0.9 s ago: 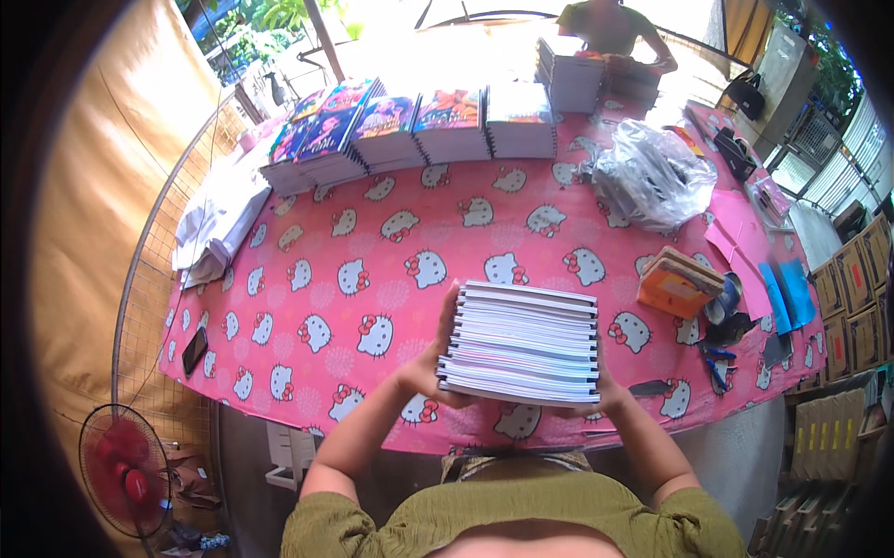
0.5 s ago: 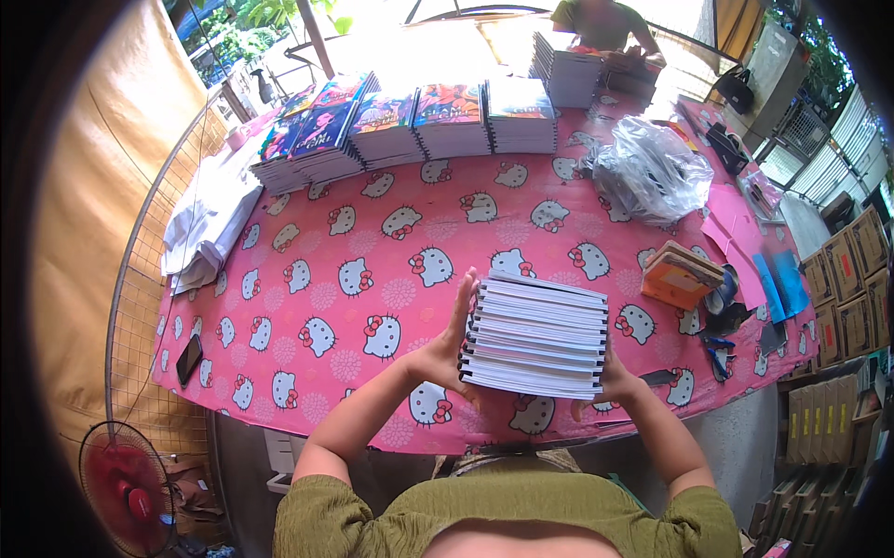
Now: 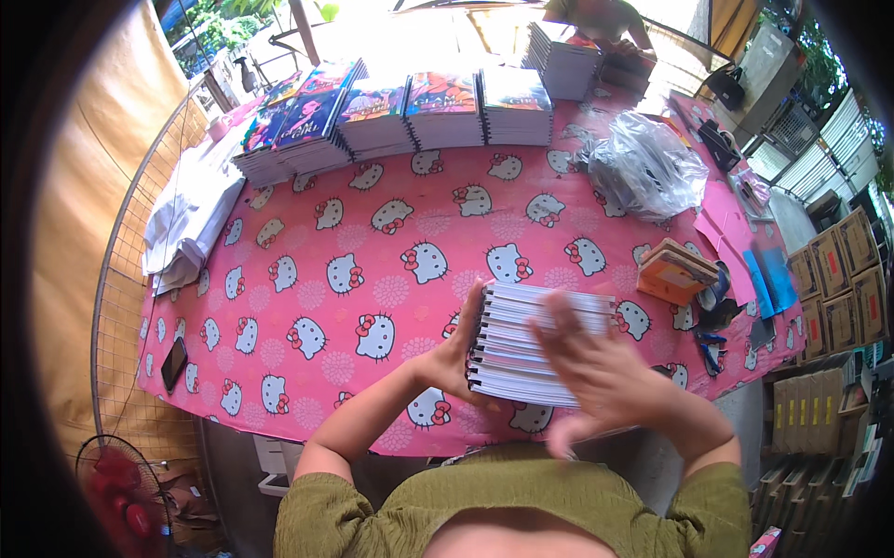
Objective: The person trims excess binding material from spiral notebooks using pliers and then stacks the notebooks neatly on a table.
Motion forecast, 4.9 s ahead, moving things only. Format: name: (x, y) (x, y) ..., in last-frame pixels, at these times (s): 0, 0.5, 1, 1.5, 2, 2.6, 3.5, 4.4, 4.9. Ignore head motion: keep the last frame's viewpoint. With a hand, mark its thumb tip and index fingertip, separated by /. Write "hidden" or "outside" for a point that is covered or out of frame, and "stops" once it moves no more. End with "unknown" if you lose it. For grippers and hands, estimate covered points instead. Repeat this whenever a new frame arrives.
stack of spiral notebooks: (539, 346) (524, 343) (544, 345) (535, 351) (538, 361) (450, 170) (404, 84) (414, 88) (414, 88)
left hand: (491, 410)/(475, 283) (490, 408)/(487, 282) (499, 402)/(480, 281) (483, 404)/(470, 285) (489, 408)/(480, 289) (413, 124)/(435, 130) (347, 60)/(369, 75) (552, 300)/(554, 298) (726, 367)/(726, 366)
right hand: (541, 449)/(532, 316) (487, 422)/(464, 267) (525, 314)/(536, 218) (557, 407)/(595, 333) (558, 381)/(571, 315) (496, 163)/(473, 157) (429, 91)/(463, 43) (545, 462)/(541, 473) (601, 489)/(589, 492)

